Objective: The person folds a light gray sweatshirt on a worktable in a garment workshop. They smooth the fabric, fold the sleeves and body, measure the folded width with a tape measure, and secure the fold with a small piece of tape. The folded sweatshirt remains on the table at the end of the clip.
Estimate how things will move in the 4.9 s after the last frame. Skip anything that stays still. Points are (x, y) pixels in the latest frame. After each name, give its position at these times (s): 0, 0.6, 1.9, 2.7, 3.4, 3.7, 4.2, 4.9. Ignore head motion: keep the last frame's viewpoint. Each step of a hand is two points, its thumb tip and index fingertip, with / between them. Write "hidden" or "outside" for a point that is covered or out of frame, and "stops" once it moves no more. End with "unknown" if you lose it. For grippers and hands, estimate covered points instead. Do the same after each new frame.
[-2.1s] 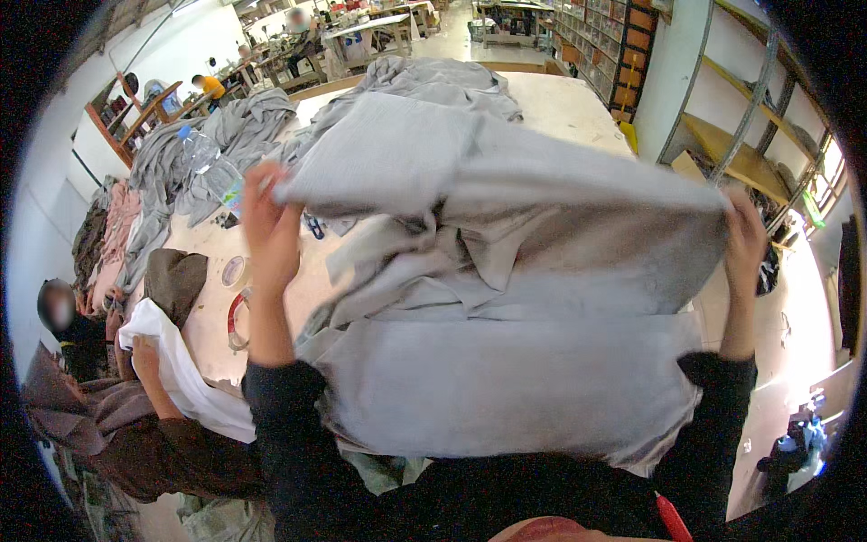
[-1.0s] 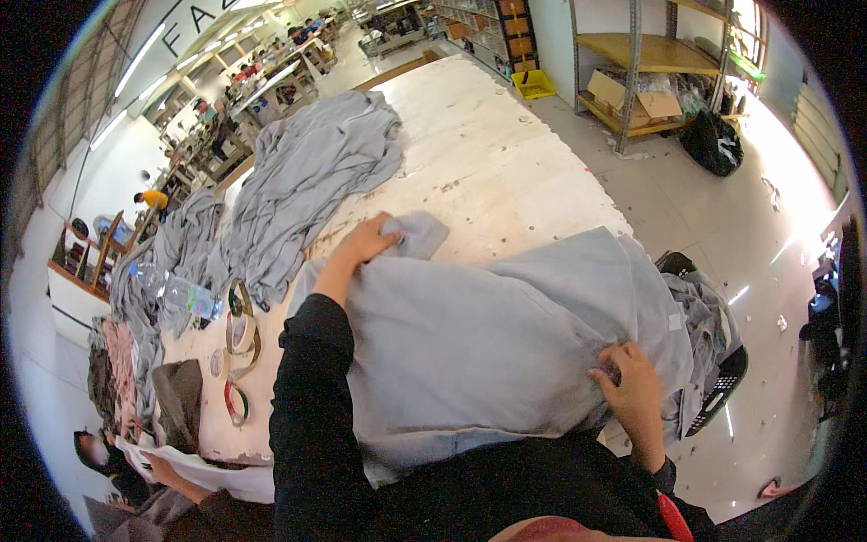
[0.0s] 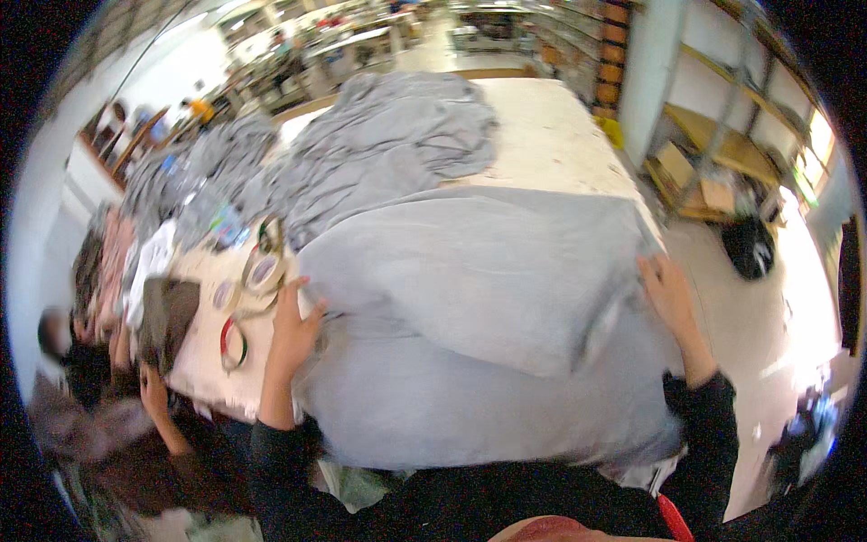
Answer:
light gray sweatshirt: (488, 325) (473, 341) (527, 343) (520, 335) (525, 316) (512, 323) (510, 326) (474, 332)
left hand: (321, 303)/(302, 277) (313, 333)/(290, 313) (307, 372)/(299, 365) (379, 327)/(361, 287) (301, 224)/(316, 218) (336, 343)/(322, 318) (335, 352)/(322, 326) (330, 332)/(326, 325)
right hand: (637, 264)/(646, 270) (680, 283)/(684, 260) (684, 338)/(685, 342) (601, 302)/(611, 270) (683, 189)/(680, 176) (664, 275)/(674, 277) (667, 304)/(680, 315) (691, 315)/(691, 309)

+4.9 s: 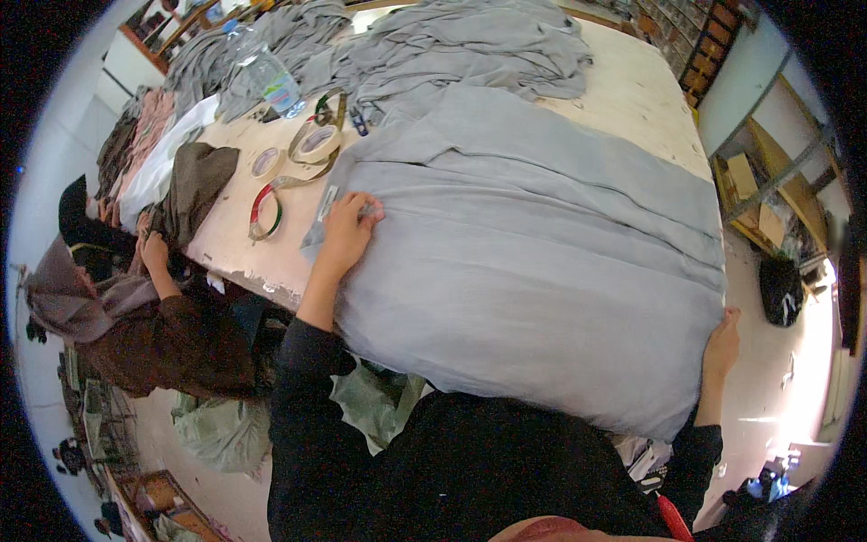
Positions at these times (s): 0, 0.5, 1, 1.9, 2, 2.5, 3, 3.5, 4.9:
light gray sweatshirt: (528, 251) (506, 252) (490, 251) (444, 240) (440, 239) (444, 233) (447, 233) (495, 239) (522, 255)
left hand: (377, 215)/(374, 206) (329, 247)/(335, 234) (332, 246)/(328, 253) (340, 229)/(334, 235) (336, 228)/(332, 235) (330, 223)/(325, 229) (324, 212)/(304, 218) (368, 256)/(365, 223) (391, 202)/(374, 193)
right hand: (725, 319)/(726, 313) (734, 320)/(737, 317) (710, 249)/(712, 231) (440, 214)/(450, 208) (434, 211)/(444, 203) (456, 183)/(462, 181) (474, 204)/(493, 203) (514, 259)/(517, 229) (721, 285)/(722, 276)

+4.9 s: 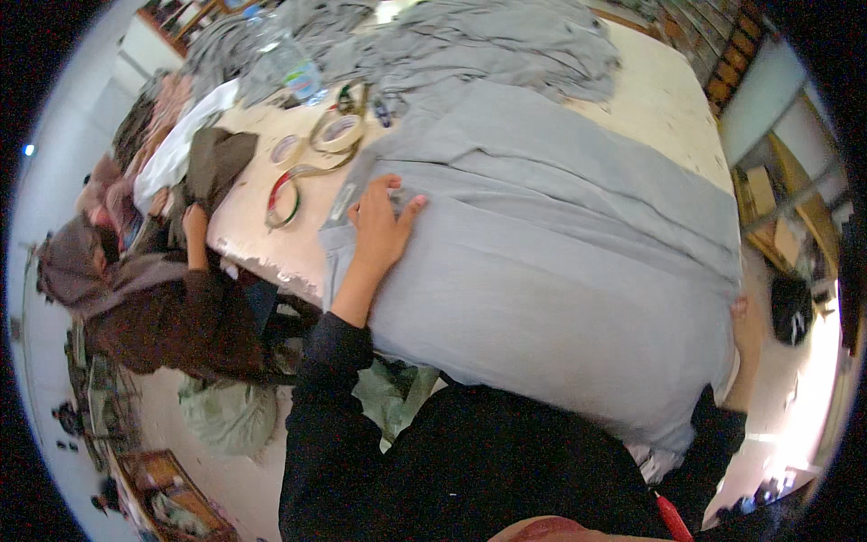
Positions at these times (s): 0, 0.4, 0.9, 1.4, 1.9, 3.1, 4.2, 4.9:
light gray sweatshirt: (542, 257) (527, 256) (523, 249) (516, 240) (535, 252) (576, 239) (553, 258) (566, 257)
left hand: (413, 196)/(396, 187) (401, 248)/(384, 214) (351, 255)/(323, 243) (371, 260)/(344, 233) (367, 260)/(338, 234) (473, 81)/(457, 70) (386, 192)/(387, 170) (359, 188)/(366, 172)
right hand: (734, 301)/(736, 292) (703, 312)/(721, 294) (710, 307)/(723, 290) (443, 285)/(428, 246) (737, 309)/(746, 290) (739, 204)/(745, 195) (706, 326)/(714, 303) (713, 214)/(708, 211)

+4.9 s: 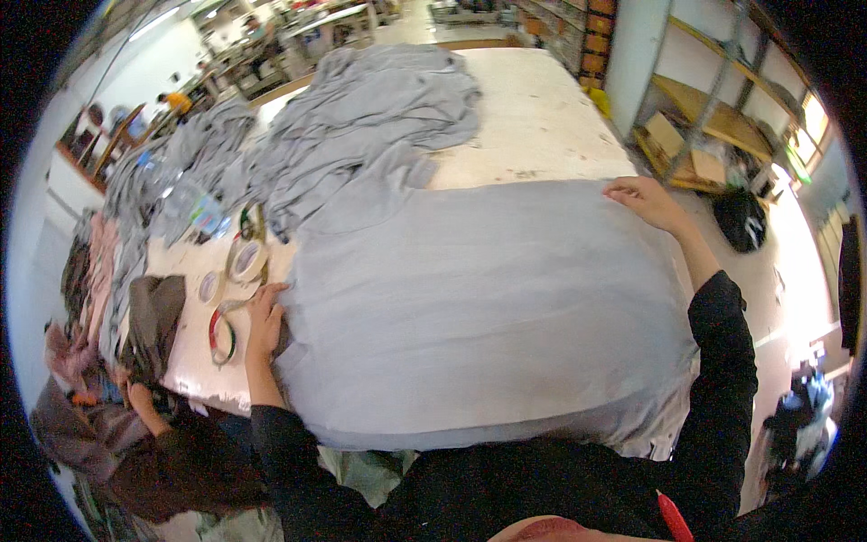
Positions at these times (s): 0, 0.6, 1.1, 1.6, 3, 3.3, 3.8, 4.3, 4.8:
light gray sweatshirt: (481, 305) (424, 297) (410, 308) (427, 313) (455, 323) (458, 323) (456, 322) (450, 318) (471, 309)
left hand: (281, 307)/(282, 290) (264, 307)/(269, 291) (273, 300)/(262, 284) (314, 353)/(311, 328) (302, 341)/(297, 333) (297, 320)/(290, 313) (302, 332)/(302, 325) (299, 324)/(289, 301) (305, 296)/(298, 271)
right hand: (611, 195)/(607, 193) (380, 158)/(380, 154) (393, 234)/(372, 207) (603, 330)/(609, 292) (694, 309)/(697, 306) (693, 308)/(696, 305) (691, 306)/(696, 303) (692, 282)/(705, 258) (639, 296)/(648, 268)

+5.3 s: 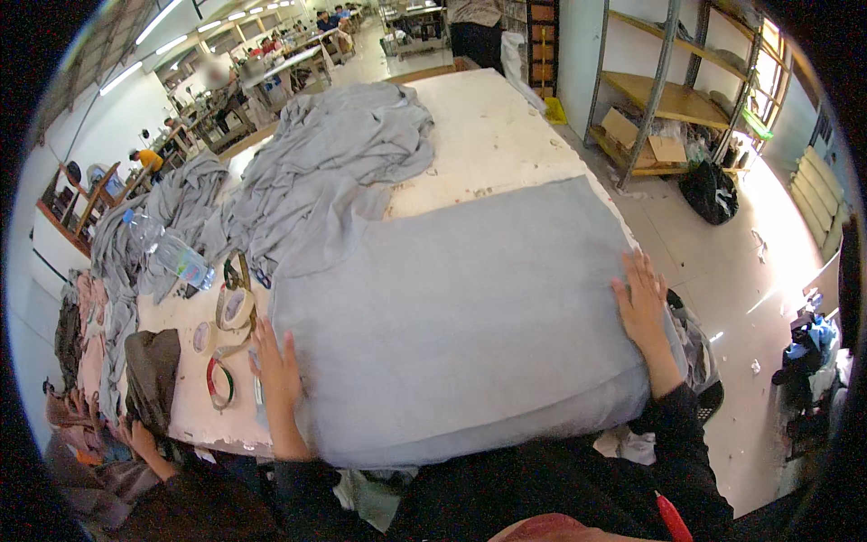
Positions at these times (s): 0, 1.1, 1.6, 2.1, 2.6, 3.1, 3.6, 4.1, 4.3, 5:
light gray sweatshirt: (454, 318) (462, 321) (463, 320) (462, 321) (455, 323) (444, 324) (448, 301) (440, 285) (434, 264) (433, 265)
left hand: (292, 341)/(267, 322) (329, 400)/(296, 376) unknown
right hand: (615, 285)/(624, 258) (659, 284)/(656, 293) (659, 290)/(651, 287) (663, 289)/(658, 285) (657, 292)/(660, 287) (620, 303)/(626, 270) (594, 264)/(599, 236) (604, 288)/(609, 257) (597, 257)/(599, 230) (610, 272)/(616, 246)

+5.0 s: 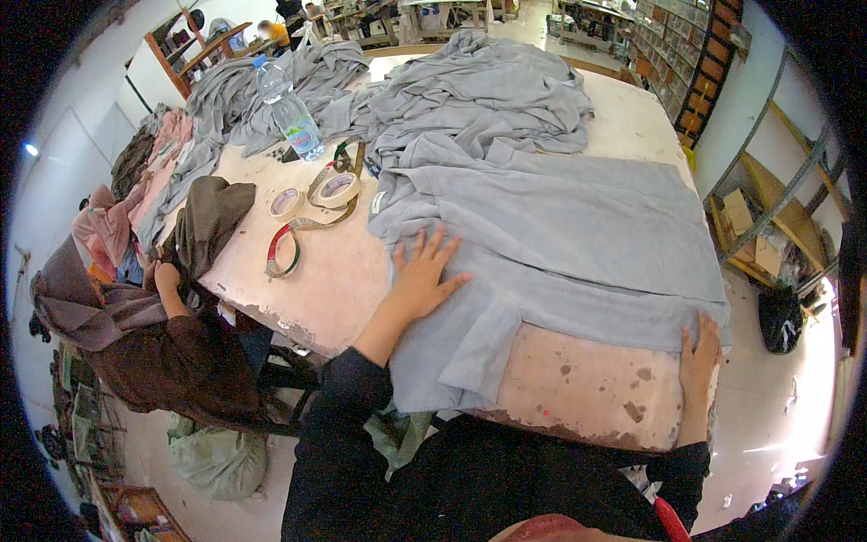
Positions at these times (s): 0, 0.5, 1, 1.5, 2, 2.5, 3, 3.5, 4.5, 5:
light gray sweatshirt: (542, 241) (540, 241) (535, 251) (518, 259) (520, 273) (518, 270) (515, 279) (511, 280) (523, 302) (536, 315)
left hand: (465, 277)/(456, 239) (434, 384)/(438, 347) (430, 408)/(437, 384) (422, 411)/(423, 395) (449, 424)/(433, 398) (444, 424)/(441, 404) (403, 428)/(386, 398) (377, 391)/(363, 375) (427, 331)/(415, 289) (410, 323)/(404, 285)
right hand: (686, 332)/(701, 313) (510, 394)/(500, 372) (490, 419)/(482, 383) (507, 419)/(506, 406) (495, 422)/(498, 389) (518, 415)/(519, 397) (505, 438)/(489, 417) (544, 411)/(536, 389) (648, 374)/(665, 342) (647, 388)/(660, 353)

